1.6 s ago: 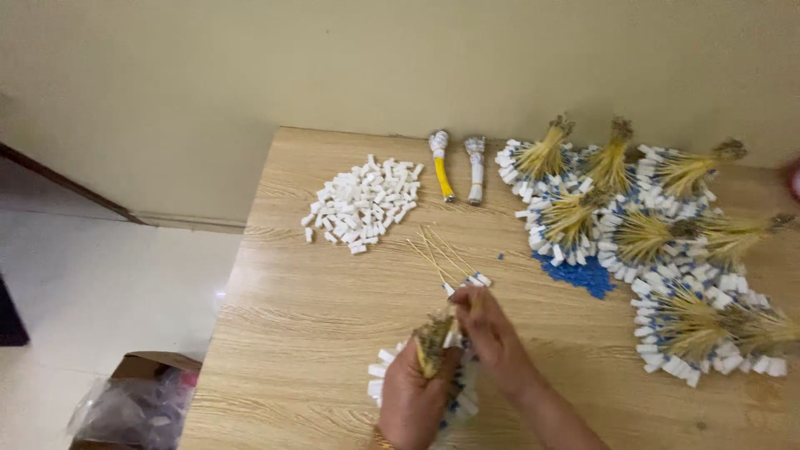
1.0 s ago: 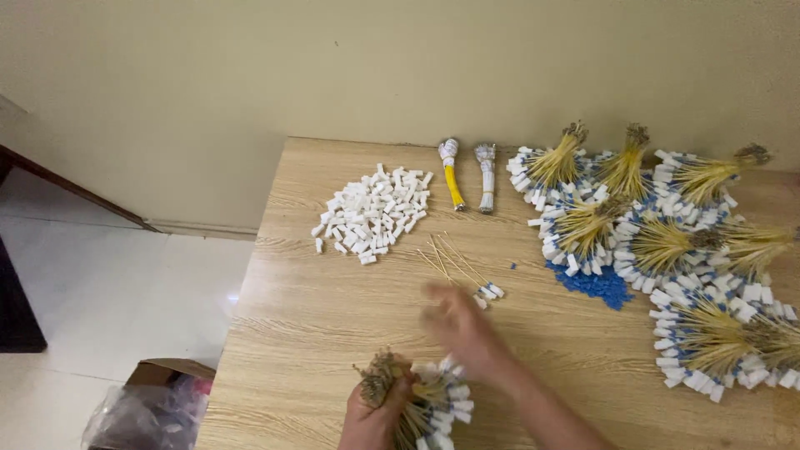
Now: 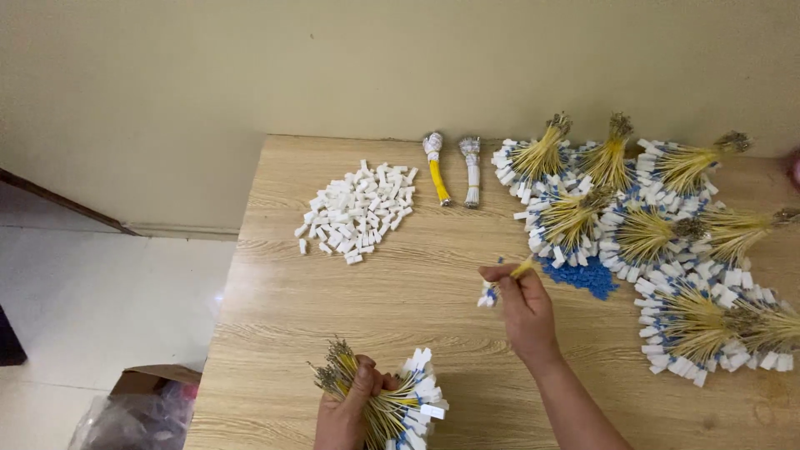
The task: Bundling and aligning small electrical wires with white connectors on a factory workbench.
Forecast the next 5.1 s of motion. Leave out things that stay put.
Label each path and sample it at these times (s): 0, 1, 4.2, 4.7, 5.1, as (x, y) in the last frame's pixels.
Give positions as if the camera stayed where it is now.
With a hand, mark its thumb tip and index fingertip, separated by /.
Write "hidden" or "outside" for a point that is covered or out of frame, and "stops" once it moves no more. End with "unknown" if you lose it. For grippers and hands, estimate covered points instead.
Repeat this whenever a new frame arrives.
yellow wire bundle with white connectors: (385, 400) (414, 360) (513, 348) (510, 371) (487, 376)
few loose yellow wires with connectors: (504, 281) (434, 331) hidden hidden hidden
thin tan rubber band: hidden hidden hidden (533, 334) (514, 346)
left hand: (366, 363)/(370, 369) (431, 337)/(427, 306) (523, 342)/(514, 339) (535, 344)/(534, 350) (504, 345)/(515, 333)
right hand: (503, 279)/(493, 273) (440, 335)/(422, 316) (769, 411)/(779, 438) (541, 339)/(546, 338) (524, 336)/(534, 315)

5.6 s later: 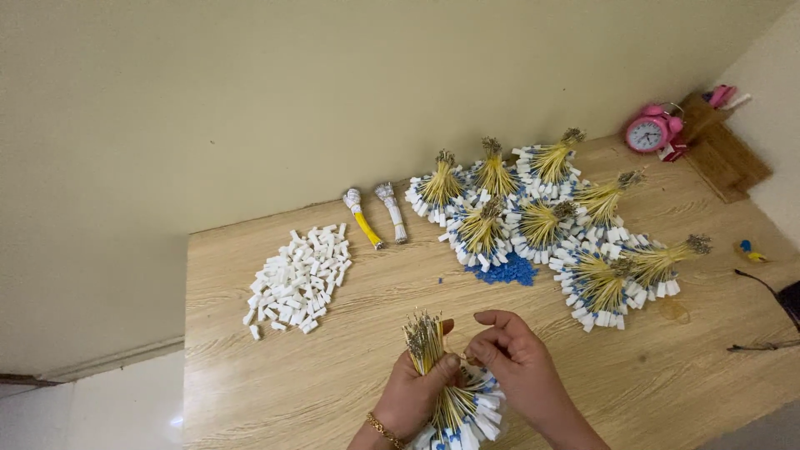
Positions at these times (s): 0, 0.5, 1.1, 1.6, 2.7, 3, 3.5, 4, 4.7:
yellow wire bundle with white connectors: (450, 394) (427, 370) (394, 363) (422, 387) (384, 375) (389, 378) (411, 386) (444, 379) (456, 388)
thin tan rubber band: (471, 359) hidden hidden (414, 378) (432, 363) (431, 371) (450, 371) (467, 370) hidden
left hand: (456, 358)/(452, 326) (429, 337)/(422, 356) (424, 349)/(441, 349) (431, 339)/(426, 349) (426, 374)/(419, 309) (433, 381)/(424, 320) (447, 389)/(435, 338) (417, 411)/(416, 389) (474, 419)/(447, 366)
right hand: (473, 345)/(477, 321) (495, 337)/(476, 327) (469, 371)/(445, 304) (464, 426)/(481, 427) (416, 379)/(415, 339) (420, 394)/(432, 368) (429, 380)/(430, 374) (469, 368)/(468, 362) (468, 379)/(472, 376)

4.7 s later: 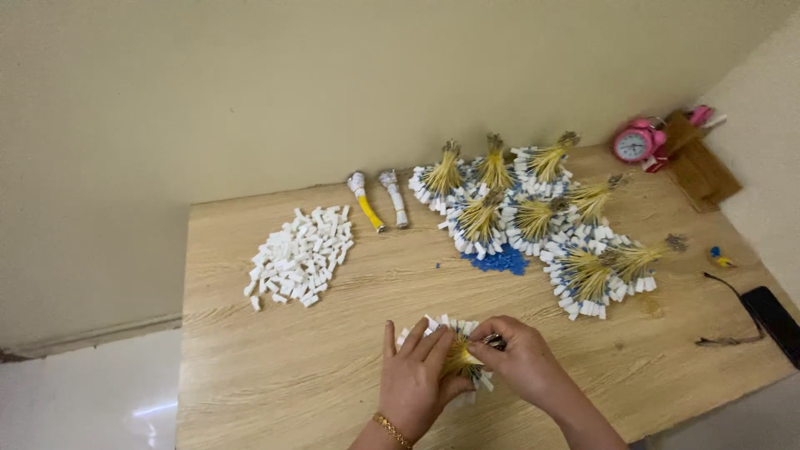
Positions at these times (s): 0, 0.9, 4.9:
yellow wire bundle with white connectors: (459, 354) (520, 342) (504, 302)
left hand: (474, 383)/(452, 332) (406, 358)/(393, 327) unknown
right hand: (470, 347)/(474, 344) (538, 342)/(540, 336) (491, 249)/(495, 230)

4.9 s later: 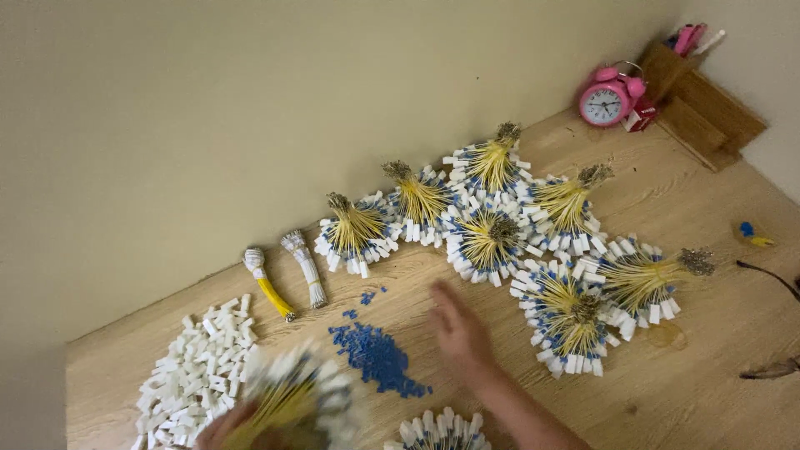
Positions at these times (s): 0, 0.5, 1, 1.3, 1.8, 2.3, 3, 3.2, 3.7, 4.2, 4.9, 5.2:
yellow wire bundle with white connectors: (438, 435) (438, 435) (438, 435) (438, 435) (438, 435) (480, 413) (508, 342) stops
pile of small blue plastic pieces: (375, 355) (375, 355) (380, 365) (383, 368) (349, 369) (345, 369) (359, 379) (356, 373) (333, 397) (308, 391) (318, 430) (325, 430)
right hand: (434, 313)/(434, 286) (473, 331)/(470, 311) (450, 360)/(448, 328) (430, 376)/(421, 341) outside/(448, 416) (499, 424)/(507, 410) (395, 449)/(426, 386) (371, 379)/(396, 332) (353, 445)/(356, 366) (303, 422)/(295, 379) (291, 436)/(284, 408) (315, 331)/(323, 332)

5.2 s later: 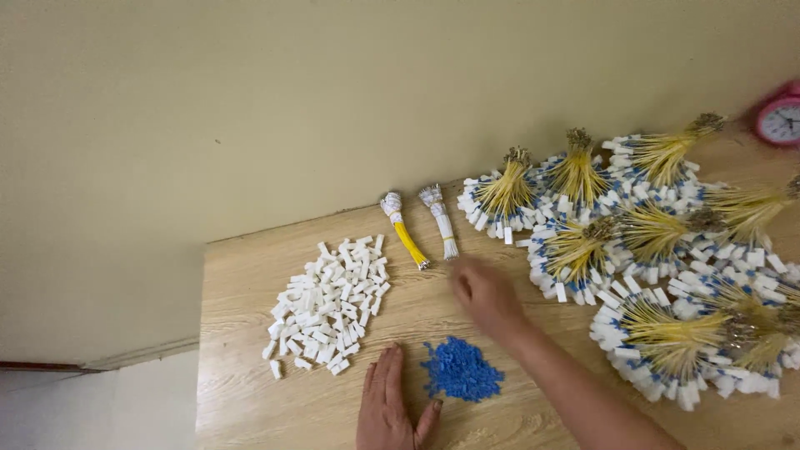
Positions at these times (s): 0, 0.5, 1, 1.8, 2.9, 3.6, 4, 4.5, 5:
white wire bundle: (441, 221) (462, 249) (527, 404) outside (514, 440) (478, 445) (475, 409) outside (479, 419)
thin yellow rubber band: (448, 238) (473, 259) (528, 404) outside (519, 435) (491, 439) (485, 425) (548, 421) (488, 421)
left hand: (437, 401)/(399, 351) (426, 394)/(395, 351) (508, 420)/(505, 386) outside/(530, 438) outside/(515, 441) outside/(483, 432) (486, 435)/(480, 394) outside/(504, 423) (491, 445)/(486, 407)
right hand: (448, 283)/(452, 287) (485, 259)/(479, 274) (548, 377)/(537, 357) outside (544, 443)/(545, 445) (558, 390)/(565, 413) (510, 441)/(505, 422) (564, 378)/(549, 390) (517, 437)/(510, 426)

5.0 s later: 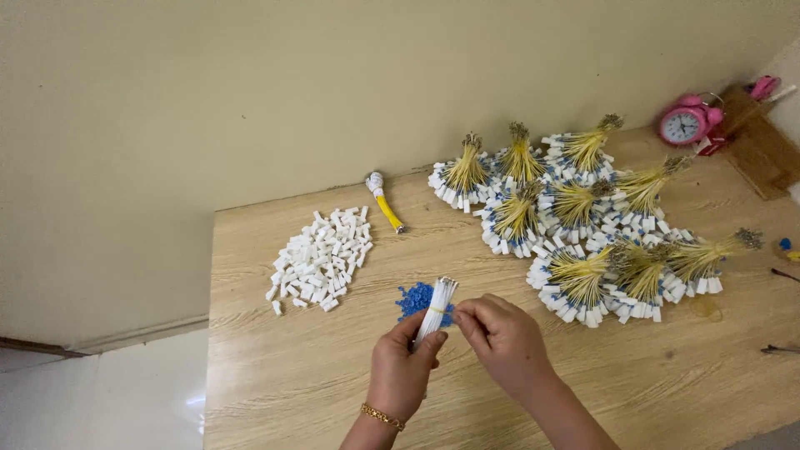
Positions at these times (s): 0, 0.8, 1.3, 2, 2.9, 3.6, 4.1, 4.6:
white wire bundle: (434, 315) (454, 336) (439, 319) (396, 336) (468, 371) (458, 338) (458, 334) (435, 301)
thin yellow rubber band: (439, 310) (481, 324) (466, 298) hidden (667, 346) stops
left hand: (442, 336)/(440, 314) (446, 348)/(450, 325) (442, 340)/(441, 315) (404, 329)/(407, 323) (453, 382)/(462, 355) (462, 358)/(467, 332) (462, 355)/(469, 349) (434, 321)/(427, 299)
right hand: (458, 317)/(454, 315) (494, 287)/(488, 303) (477, 307)/(473, 301) (531, 345)/(529, 350) (489, 337)/(480, 318) (473, 332)/(473, 326) (475, 323)/(478, 323) (466, 307)/(468, 312)

